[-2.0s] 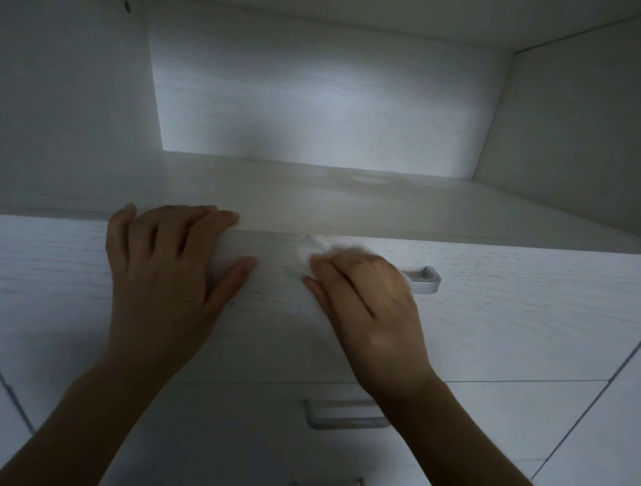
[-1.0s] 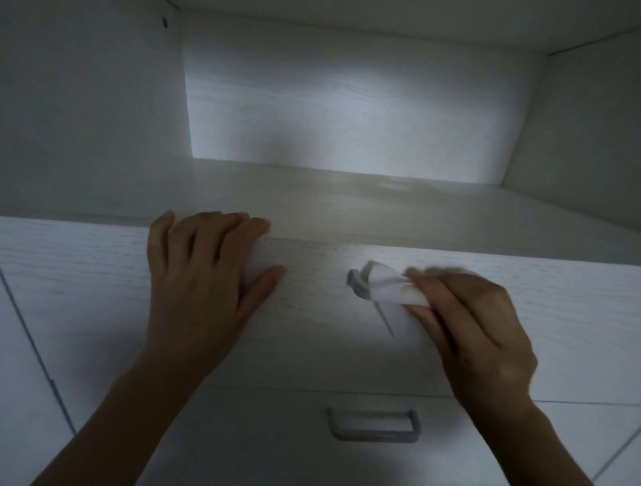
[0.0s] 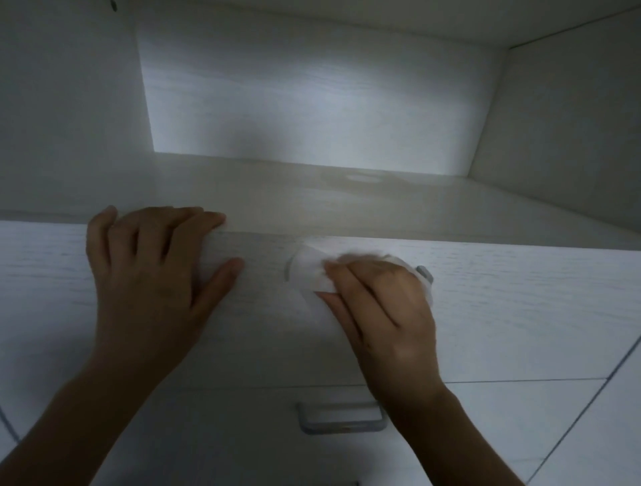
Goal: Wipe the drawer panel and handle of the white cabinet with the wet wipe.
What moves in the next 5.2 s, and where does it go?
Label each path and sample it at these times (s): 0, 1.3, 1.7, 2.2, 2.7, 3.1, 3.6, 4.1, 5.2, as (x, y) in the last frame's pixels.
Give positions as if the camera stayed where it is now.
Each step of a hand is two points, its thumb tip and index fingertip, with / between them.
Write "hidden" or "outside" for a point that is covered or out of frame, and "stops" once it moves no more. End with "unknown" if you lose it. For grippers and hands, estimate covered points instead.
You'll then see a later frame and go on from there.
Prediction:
white wet wipe: (319, 273) (344, 283) (371, 288) (373, 296) (385, 295) (365, 295) (366, 265) (377, 270) (387, 292)
right hand: (332, 278)/(336, 251) (352, 287)/(365, 256) (385, 298)/(394, 271) (391, 301)/(400, 280) (399, 305)/(400, 281) (383, 305)/(384, 284) (311, 283)/(314, 256) (335, 286)/(341, 259) (401, 290)/(408, 266)

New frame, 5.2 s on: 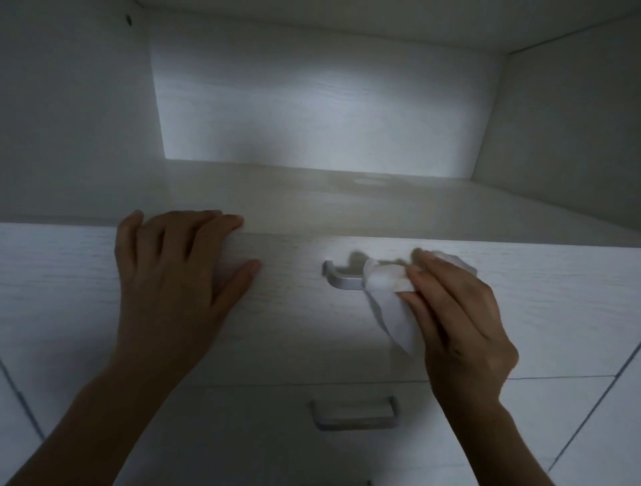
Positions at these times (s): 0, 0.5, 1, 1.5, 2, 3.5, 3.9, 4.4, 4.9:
white wet wipe: (397, 289) (366, 258) (385, 291) (409, 358) (436, 430) (349, 433) (332, 434) (324, 446) (334, 438)
left hand: (248, 250)/(222, 216) (247, 249)/(220, 214) (248, 252)/(225, 217) (241, 259)/(208, 197) (254, 362)/(226, 303) (268, 416)/(252, 374) stops
right hand: (411, 286)/(416, 263) (322, 278)/(323, 255) (401, 285)/(401, 259) unknown

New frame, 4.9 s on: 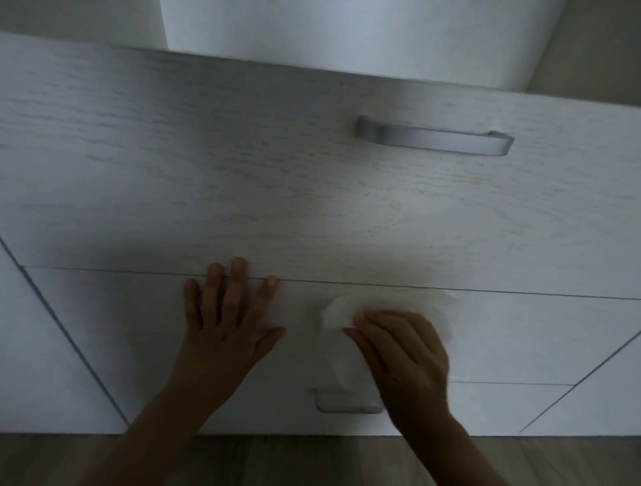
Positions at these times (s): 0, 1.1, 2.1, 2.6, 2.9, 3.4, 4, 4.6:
white wet wipe: (353, 339) (335, 344) (344, 349) (323, 340) (343, 350) (327, 345) (340, 339) (313, 322)
right hand: (354, 324)/(359, 319) (349, 326)/(334, 301) (362, 321)/(368, 311) (334, 317)/(336, 305) (364, 323)/(370, 311) (349, 318)/(353, 313) (356, 320)/(361, 316) (321, 318)/(321, 305)

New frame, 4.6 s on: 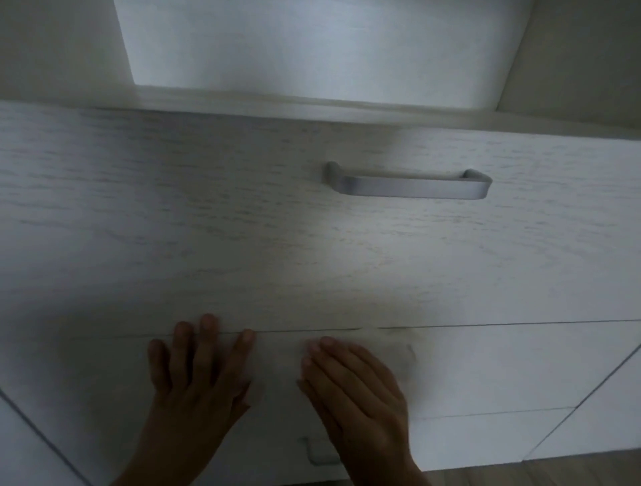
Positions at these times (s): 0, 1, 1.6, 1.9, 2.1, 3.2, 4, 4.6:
white wet wipe: (295, 376) (322, 398) (349, 390) (362, 395) (364, 399) (346, 379) (310, 396) (326, 389)
right hand: (304, 370)/(304, 355) (343, 380)/(333, 361) (351, 373)/(351, 356) (371, 372)/(373, 352) (373, 373)/(373, 350) (359, 372)/(359, 355) (313, 365)/(318, 345) (334, 375)/(338, 355)

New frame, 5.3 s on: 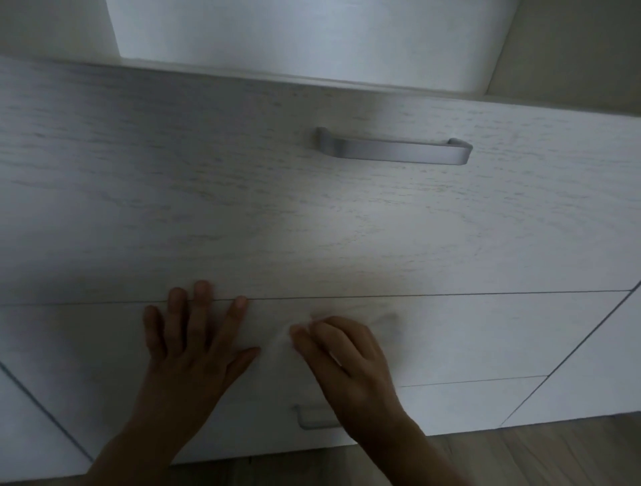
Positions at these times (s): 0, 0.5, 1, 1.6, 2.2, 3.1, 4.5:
white wet wipe: (298, 361) (324, 354) (343, 349) (329, 360) (338, 355) (384, 350) (338, 437)
left hand: (254, 338)/(234, 291) (255, 338)/(233, 291) (254, 337)/(232, 290) (254, 336)/(233, 289) (256, 337)/(234, 290) (255, 336)/(234, 289) (245, 355)/(231, 316)
right hand: (303, 339)/(301, 318) (351, 341)/(347, 320) (364, 335)/(365, 319) (342, 349)/(349, 321) (369, 345)/(357, 322) (421, 343)/(397, 318) (338, 432)/(336, 407)

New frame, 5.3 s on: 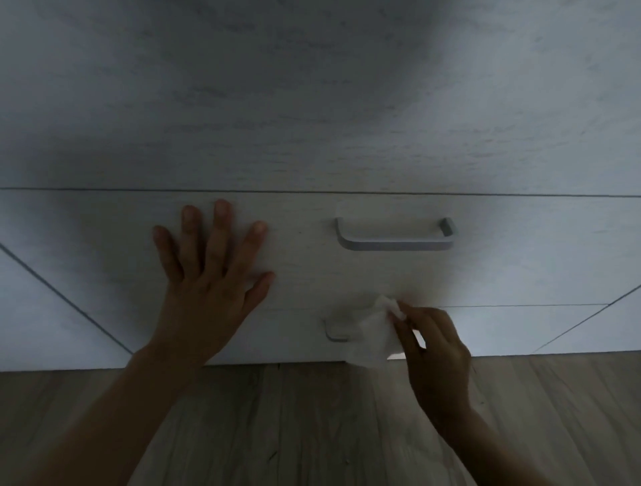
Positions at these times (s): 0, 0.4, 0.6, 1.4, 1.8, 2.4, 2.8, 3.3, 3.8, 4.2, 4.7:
white wet wipe: (375, 331) (344, 335) (353, 333) (375, 323) (342, 330) (346, 327) (344, 328) (345, 326) (347, 328) (404, 346) (427, 375)
right hand: (401, 314)/(397, 307) (349, 350)/(347, 322) (377, 344)/(355, 325) (344, 350)/(335, 326) (346, 347)/(339, 330) (340, 342)/(338, 336) (341, 340)/(340, 335) (349, 349)/(342, 330) (350, 340)/(350, 332) (414, 331)/(411, 332) (441, 317)/(443, 321)

